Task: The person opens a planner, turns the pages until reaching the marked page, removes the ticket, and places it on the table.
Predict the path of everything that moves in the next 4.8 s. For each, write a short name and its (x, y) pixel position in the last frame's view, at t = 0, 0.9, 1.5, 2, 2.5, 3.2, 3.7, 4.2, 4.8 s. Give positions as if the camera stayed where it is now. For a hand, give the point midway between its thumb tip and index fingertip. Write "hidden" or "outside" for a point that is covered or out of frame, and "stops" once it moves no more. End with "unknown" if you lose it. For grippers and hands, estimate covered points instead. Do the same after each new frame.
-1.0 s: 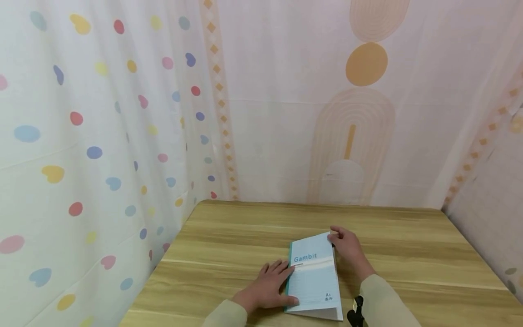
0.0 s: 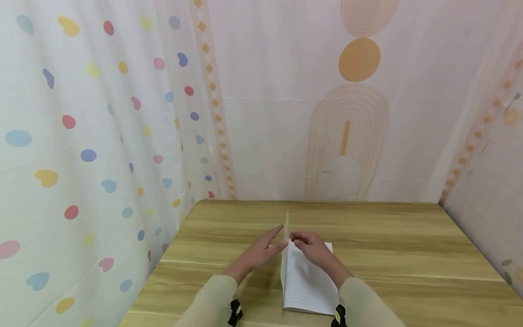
left hand: (272, 231) (251, 240) (254, 263) (251, 267) stops
right hand: (280, 238) (303, 262) (306, 263) (317, 257) (320, 251) (320, 252) (318, 252) (317, 241) (308, 230)

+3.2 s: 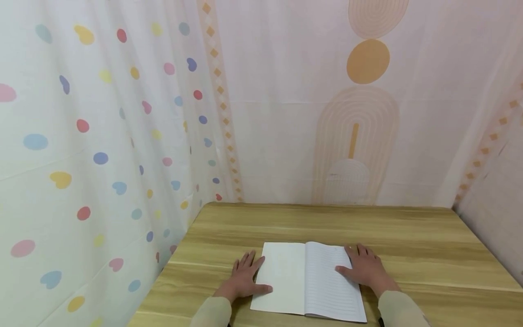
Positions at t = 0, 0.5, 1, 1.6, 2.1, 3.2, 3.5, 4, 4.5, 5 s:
right hand: (328, 256) (325, 256) (325, 245) (316, 233) (303, 231) (284, 283) (295, 272) (318, 262) (330, 255) unknown

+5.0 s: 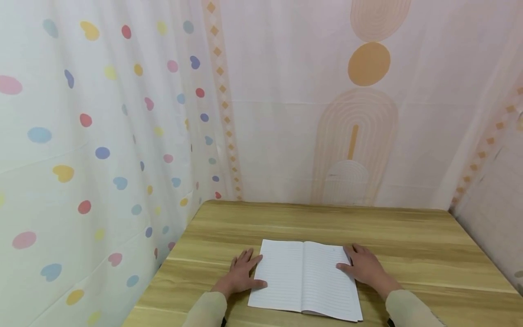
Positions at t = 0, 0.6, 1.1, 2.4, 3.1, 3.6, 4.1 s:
left hand: (253, 267) (253, 267) (253, 267) (253, 267) (252, 267) (246, 251) (253, 266)

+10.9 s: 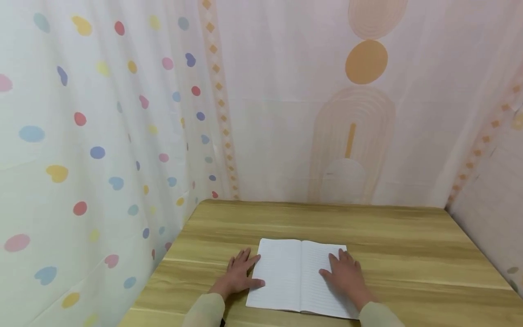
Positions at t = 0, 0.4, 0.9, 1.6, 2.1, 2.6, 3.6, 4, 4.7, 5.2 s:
right hand: (314, 262) (322, 254) (325, 252) (324, 252) (323, 252) (323, 243) (294, 238) (274, 274) (293, 263) (323, 255)

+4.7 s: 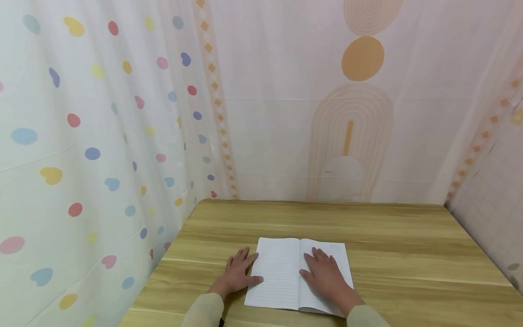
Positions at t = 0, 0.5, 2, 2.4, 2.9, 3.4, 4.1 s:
right hand: (291, 262) (321, 254) (323, 252) (327, 249) (326, 248) stops

